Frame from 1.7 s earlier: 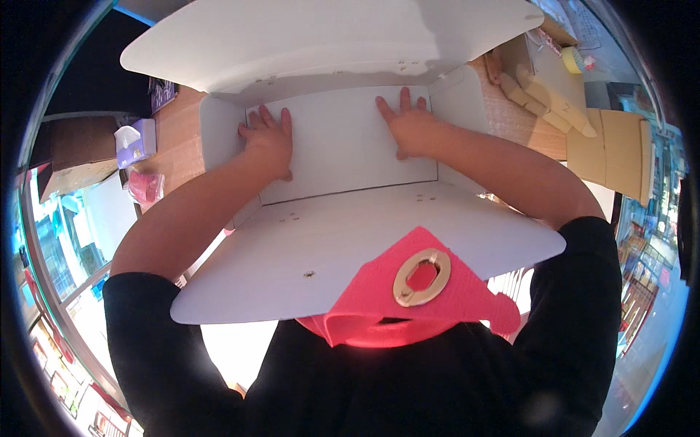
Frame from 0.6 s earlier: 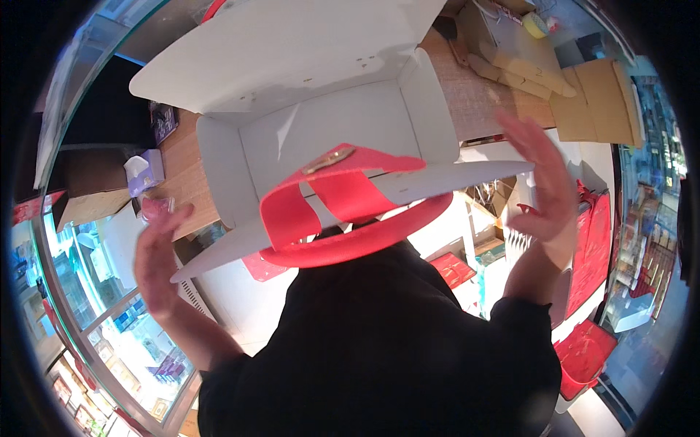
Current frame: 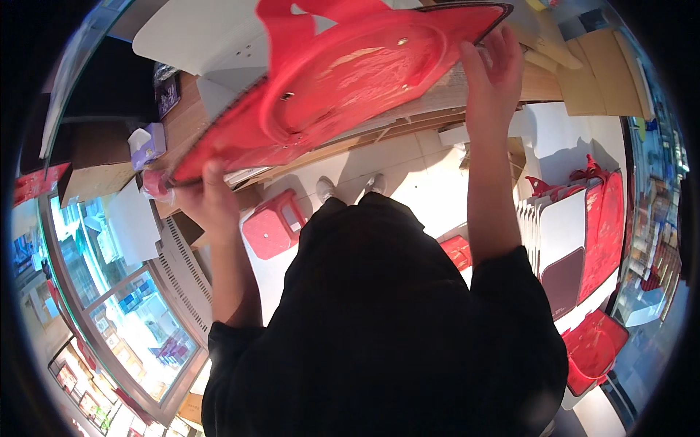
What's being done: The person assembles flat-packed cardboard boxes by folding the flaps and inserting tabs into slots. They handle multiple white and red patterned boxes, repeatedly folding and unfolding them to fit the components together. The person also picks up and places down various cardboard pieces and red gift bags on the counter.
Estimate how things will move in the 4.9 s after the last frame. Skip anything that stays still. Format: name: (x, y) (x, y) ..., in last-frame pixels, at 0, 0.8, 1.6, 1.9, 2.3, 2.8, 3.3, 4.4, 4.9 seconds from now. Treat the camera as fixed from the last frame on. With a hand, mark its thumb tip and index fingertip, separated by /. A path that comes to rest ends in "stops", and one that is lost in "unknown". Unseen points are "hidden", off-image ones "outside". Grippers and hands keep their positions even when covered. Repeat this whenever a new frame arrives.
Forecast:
assembled red gift box with white interior: (328, 82) (363, 123) (383, 130) (402, 125) (388, 146) (373, 127) (379, 125) (381, 214) (422, 321)
left hand: (211, 160)/(199, 142) (336, 321)/(359, 322) (298, 211)/(305, 190) (307, 176)/(312, 152) (321, 80)/(325, 83) (312, 100)/(320, 92) (297, 84)/(307, 79) (343, 132)/(352, 125) (420, 265)/(426, 257)
right hand: (473, 46)/(497, 32) (506, 155)/(508, 115) (541, 196)/(555, 178) (543, 215)/(554, 197) (509, 220)/(525, 200) (466, 220)/(485, 193) (466, 229)/(491, 194) (417, 361)/(438, 350) (430, 384)/(441, 373)

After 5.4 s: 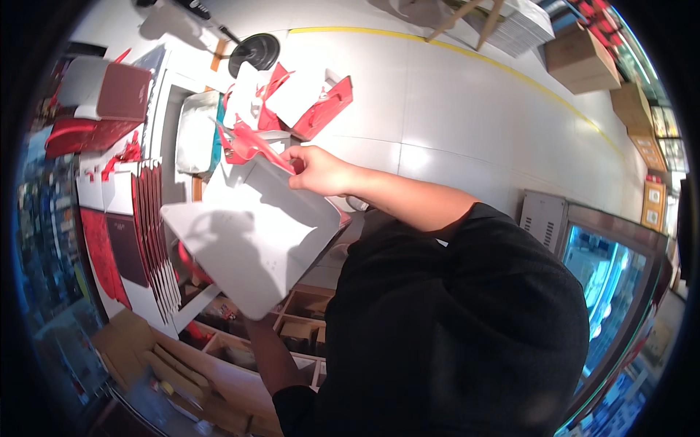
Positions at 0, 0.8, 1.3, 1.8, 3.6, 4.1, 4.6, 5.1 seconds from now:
assembled red gift box with white interior: (262, 219) (372, 160) (307, 217) (312, 224) (311, 158) stops
left hand: (240, 273)/(240, 265) (313, 308)/(315, 307) (349, 324)/(354, 322) (338, 330)/(342, 328) unknown
right hand: (291, 184)/(278, 168) (386, 156)/(388, 152) (324, 213)/(325, 210) (327, 225)/(328, 218) (301, 233)/(298, 228) (280, 235)/(278, 231) (252, 259)/(254, 257) (277, 273)/(283, 269)

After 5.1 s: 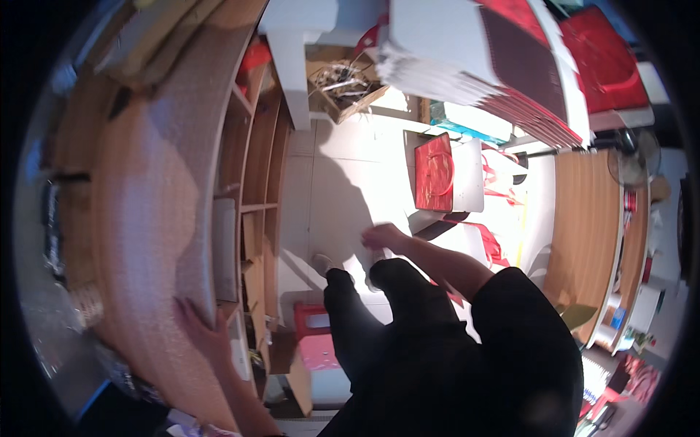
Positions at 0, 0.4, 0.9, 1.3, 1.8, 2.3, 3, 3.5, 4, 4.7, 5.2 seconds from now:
flat-packed red patterned gift box: (509, 44) (509, 44) (545, 27) (586, 16) hidden hidden (112, 414) (82, 375) (83, 384) (82, 374) (91, 385)
black foam clasp cover: hidden hidden hidden hidden hidden hidden outside (142, 426) (122, 391) (120, 373) (106, 371)
left hand: (217, 314)/(184, 303) (362, 271)/(353, 253) (481, 207)/(485, 190) (551, 78)/(572, 42) unknown
right hand: (366, 227)/(366, 232) (549, 133)/(528, 130) (556, 107)/(542, 111) (603, 59)/(584, 52) (582, 10)/outside unknown

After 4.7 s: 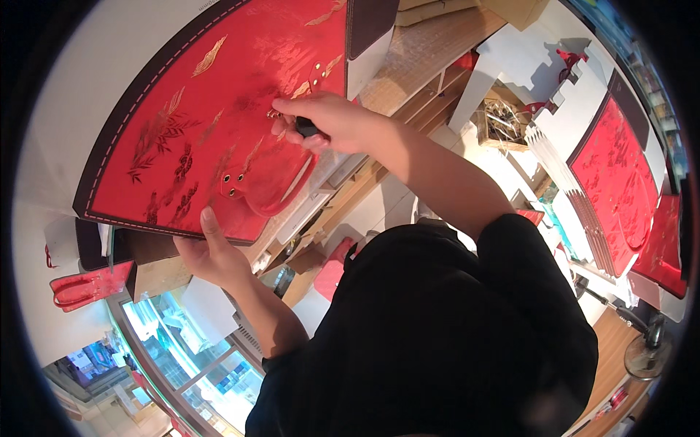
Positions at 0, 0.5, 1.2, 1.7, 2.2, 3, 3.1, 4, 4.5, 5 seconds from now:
flat-packed red patterned gift box: (224, 115) (221, 127) (247, 91) (255, 91) (248, 93) (235, 92) (230, 88) (295, 178) (297, 156) (313, 143)
black foam clasp cover: (308, 128) (290, 121) (302, 139) (310, 151) (506, 118) hidden hidden hidden hidden hidden
left hand: (203, 209)/(185, 203) (209, 212)/(190, 206) (211, 213)/(192, 206) (212, 211)/(193, 204) (206, 215)/(188, 209) (181, 242)/(174, 226) (183, 240)/(176, 224) (259, 287)/(242, 273) (349, 200)/(322, 171) (362, 180)/(338, 152)
right hand: (276, 107)/(280, 133) (269, 124)/(285, 118) (278, 112)/(276, 137) (304, 122)/(299, 146) (493, 121)/(492, 128) (478, 64)/(443, 54) (486, 60)/(449, 46) (406, 54)/(375, 63) (356, 138)/(338, 143) (401, 106)/(378, 102)

